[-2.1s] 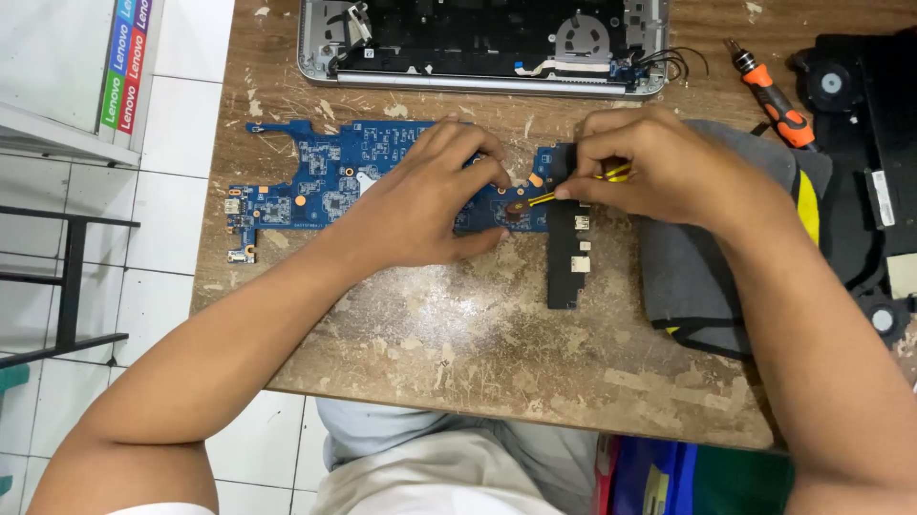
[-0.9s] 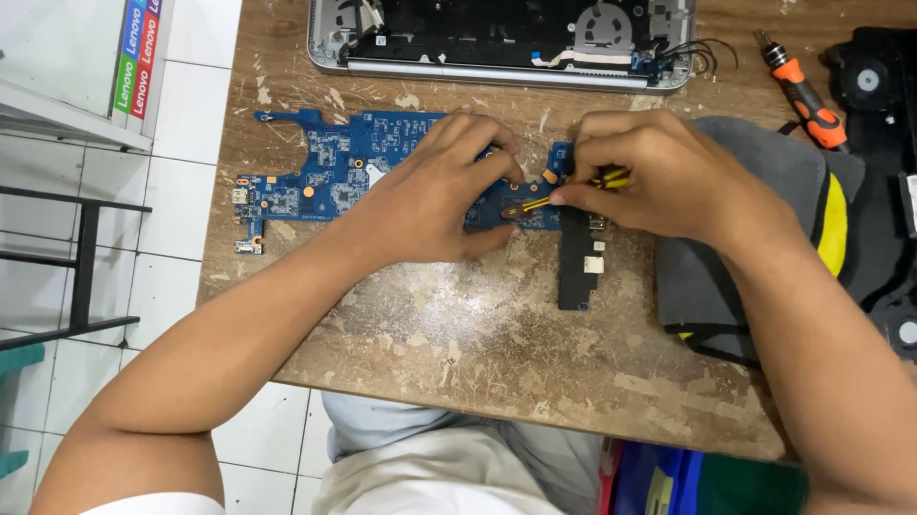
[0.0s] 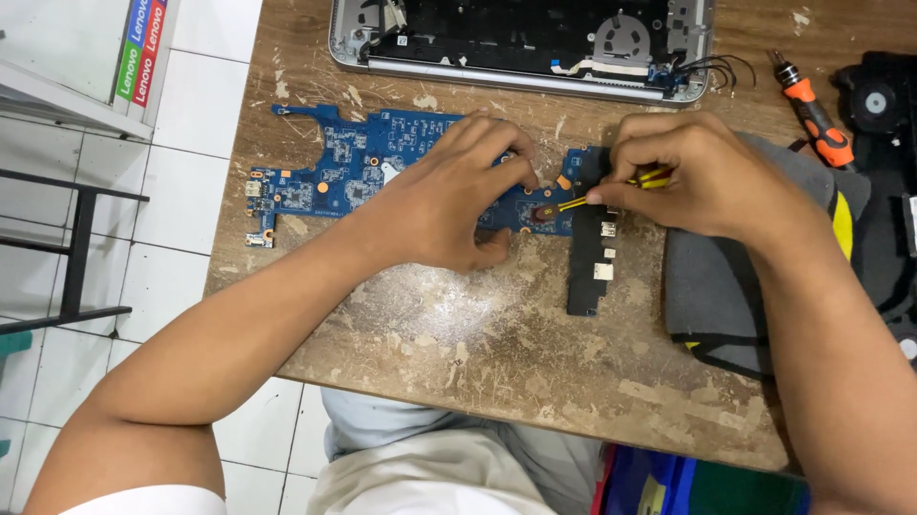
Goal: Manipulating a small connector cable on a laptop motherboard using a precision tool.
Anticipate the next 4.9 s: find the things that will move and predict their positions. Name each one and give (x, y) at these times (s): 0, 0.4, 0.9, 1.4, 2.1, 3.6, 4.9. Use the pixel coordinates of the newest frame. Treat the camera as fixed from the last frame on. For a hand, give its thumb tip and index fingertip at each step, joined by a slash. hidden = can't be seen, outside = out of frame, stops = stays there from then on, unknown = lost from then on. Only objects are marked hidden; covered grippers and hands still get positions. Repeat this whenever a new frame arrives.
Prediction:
blue laptop motherboard: (427, 176) (432, 175) (428, 176) (428, 177) (449, 188) stops
small yellow-handled brush tool: (602, 195) (611, 200) (622, 190) (623, 205) (585, 199) (562, 213) (528, 227)
left hand: (507, 242)/(523, 193) (509, 240)/(524, 192) (505, 238)/(519, 167) (485, 245)/(513, 161) (493, 249)/(525, 156) (485, 254)/(518, 175) (475, 177)/(506, 162)
right hand: (593, 200)/(626, 198) (597, 208)/(627, 206) (610, 194)/(649, 199) (608, 211)/(643, 211) (578, 206)/(595, 201) (550, 221)/(566, 220) (525, 232)/(546, 234)

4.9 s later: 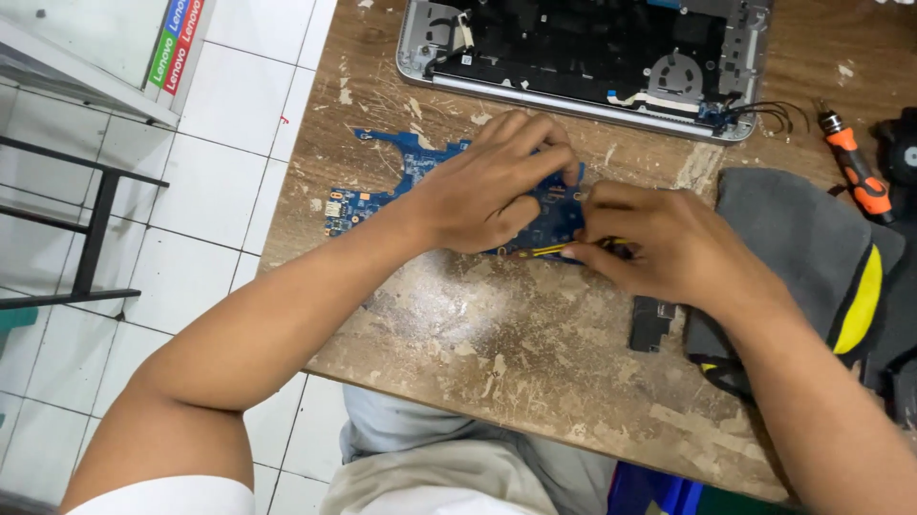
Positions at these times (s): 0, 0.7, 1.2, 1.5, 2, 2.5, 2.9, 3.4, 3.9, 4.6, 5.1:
small yellow-handled brush tool: (576, 248) (575, 227) (575, 226) (583, 203) (592, 226) (603, 207) (582, 204) (583, 212) (593, 216) (602, 210) (580, 205)
left hand: (532, 196)/(562, 184) (528, 192)/(560, 183) (530, 191)/(559, 183) (529, 193)/(559, 182) (527, 192)/(565, 176) (520, 263)/(564, 155) (522, 263)/(566, 162) stops
right hand: (573, 252)/(594, 256) (566, 230)/(590, 234) (567, 228)/(591, 227) (570, 204)/(600, 209) (578, 234)/(605, 231) (594, 210)/(624, 214) (568, 205)/(594, 204) (568, 213)/(594, 212) (582, 216)/(608, 219) (587, 209)/(627, 214) (562, 207)/(591, 204)

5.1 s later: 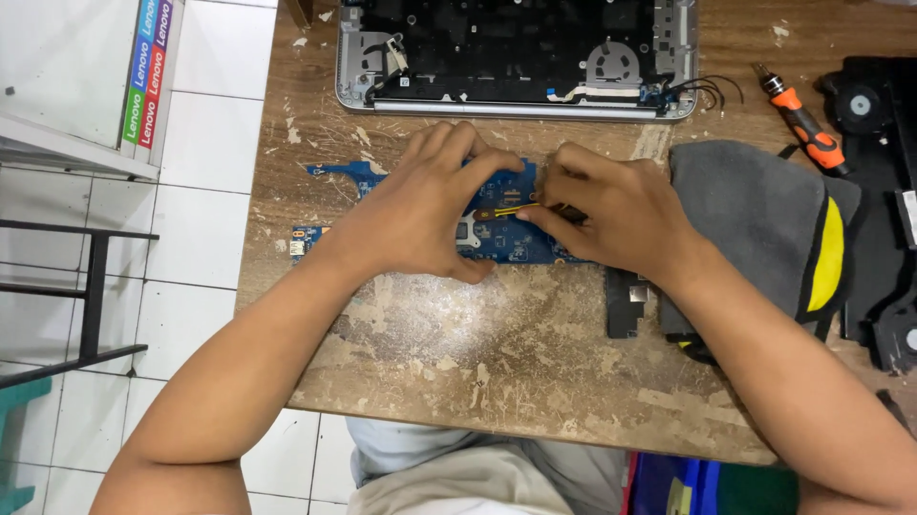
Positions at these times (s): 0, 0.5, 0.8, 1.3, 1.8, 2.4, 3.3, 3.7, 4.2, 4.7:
blue laptop motherboard: (467, 216) (472, 216) (471, 216) (469, 229) (469, 233) (475, 237) (479, 238) (484, 239) stops
small yellow-handled brush tool: (539, 207) (578, 202) (570, 211) (588, 180) (586, 186) (576, 204) (564, 221) (568, 219) (573, 222) (580, 186)
left hand: (490, 279)/(518, 170) (491, 277)/(519, 166) (490, 275)/(520, 168) (487, 289)/(525, 159) (491, 296)/(531, 159) (501, 312)/(538, 158) (505, 301)/(536, 155) stops
right hand: (521, 213)/(549, 205) (564, 203)/(600, 201) (557, 215)/(599, 207) (576, 177)/(611, 182) (573, 186)/(606, 188) (559, 208)/(604, 202) (550, 223)/(582, 218) (552, 224)/(583, 217) (556, 227)/(586, 219) (557, 193)/(599, 187)

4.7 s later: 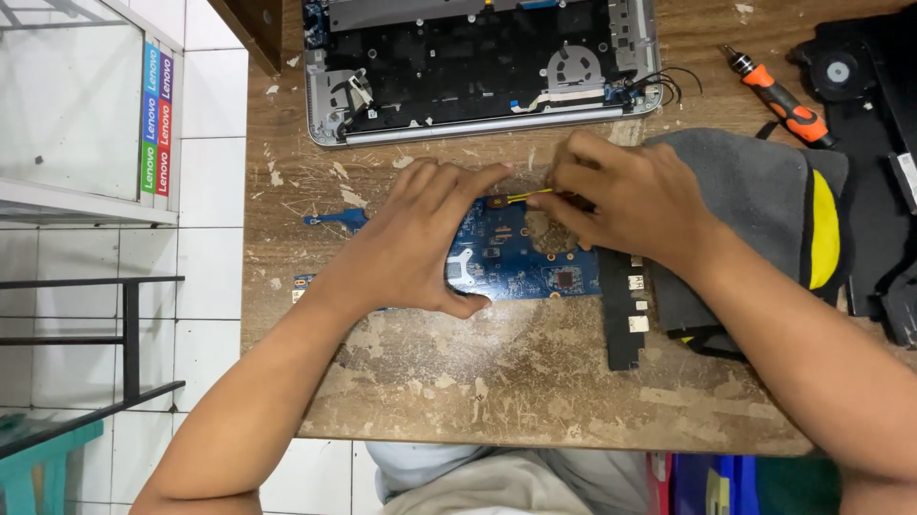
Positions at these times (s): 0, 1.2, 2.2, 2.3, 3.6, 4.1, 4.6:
small yellow-handled brush tool: (553, 192) (578, 172) (545, 204) (546, 194) (534, 217) (536, 199) (541, 187)
gray and yellow cloth: (748, 229) (775, 208) (761, 207) stops
left hand: (487, 314)/(501, 172) (502, 314)/(504, 161) (487, 318)/(494, 156) stops
right hand: (531, 202)/(572, 191) (564, 176)/(588, 175) (539, 211)/(545, 208) (541, 201)/(551, 203) (526, 223)/(543, 227) (525, 207)/(536, 206) (533, 190)/(550, 191)

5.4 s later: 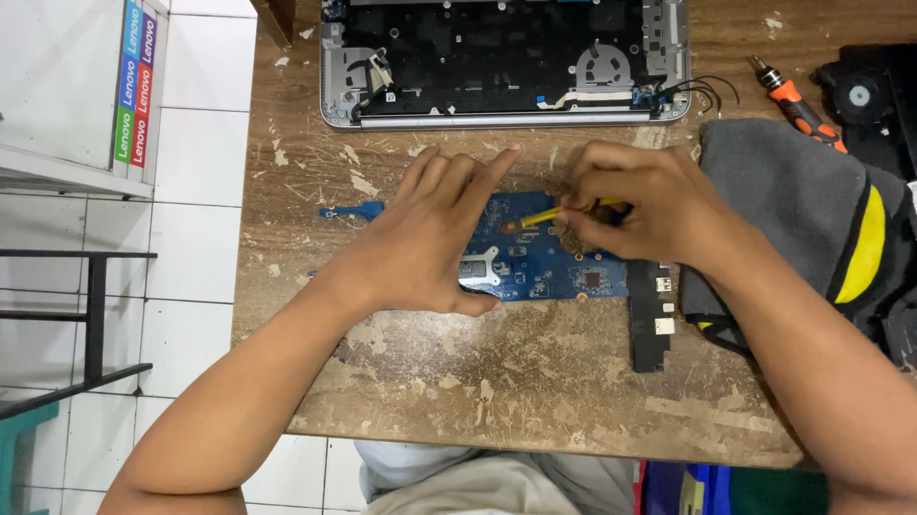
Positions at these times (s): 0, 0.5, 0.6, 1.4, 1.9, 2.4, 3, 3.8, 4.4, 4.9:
small yellow-handled brush tool: (567, 210) (568, 197) (562, 221) (562, 207) (550, 209) (546, 196) (524, 222) (540, 209) (576, 186) (548, 206)
left hand: (498, 314)/(513, 152) (498, 314)/(512, 155) (500, 315)/(514, 152) (499, 312)/(512, 155) (496, 316)/(514, 155) (498, 314)/(512, 153) (499, 312)/(514, 153) (498, 312)/(513, 156) (428, 313)/(450, 193) (438, 311)/(444, 188)
right hand: (558, 214)/(575, 218) (556, 203)/(575, 206) (554, 220)/(572, 226) (552, 212)/(567, 215) (538, 217)/(552, 216) (537, 197)/(562, 203) (514, 229)/(528, 224) (529, 220)/(550, 216) (569, 185)/(585, 187) (538, 213)/(556, 216)

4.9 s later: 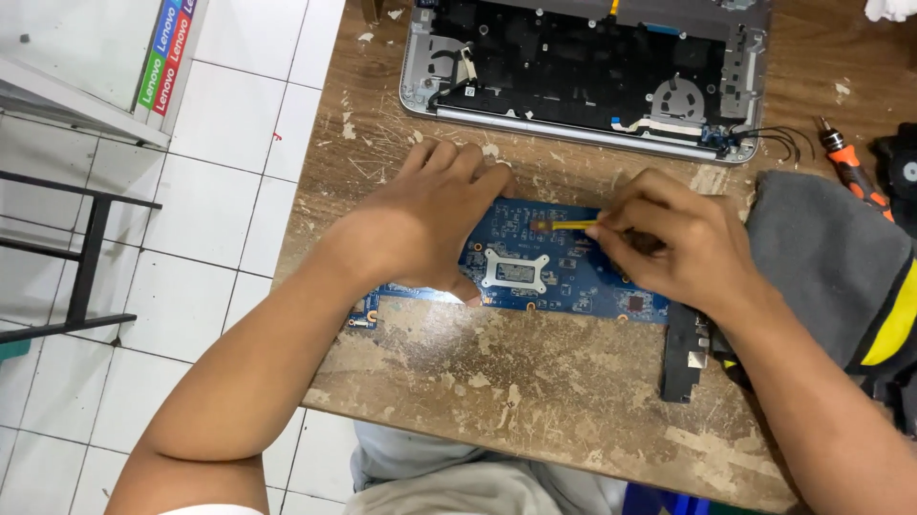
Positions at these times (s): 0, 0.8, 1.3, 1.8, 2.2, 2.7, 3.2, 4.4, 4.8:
blue laptop motherboard: (520, 257) (525, 259) (527, 258) (535, 261) (559, 263) (601, 273) (650, 261) stops
small yellow-handled brush tool: (605, 225) (616, 251) (609, 262) (650, 217) (703, 216) (869, 223) (718, 267) (735, 276) (684, 273)
left hand: (476, 310)/(502, 190) (495, 326)/(547, 192) (489, 324)/(544, 201) (496, 326)/(562, 203) (514, 328)/(578, 200) (552, 333)/(615, 212) (614, 318)/(676, 202) (603, 323)/(659, 196) (605, 320)/(662, 200)
right hand: (594, 230)/(611, 235) (607, 258)/(629, 254) (600, 264)/(625, 270) (636, 215)/(663, 227) (682, 212)/(708, 211) (857, 208)/(895, 220) (713, 266)/(735, 259) (733, 279)/(751, 280) (684, 275)/(694, 279)

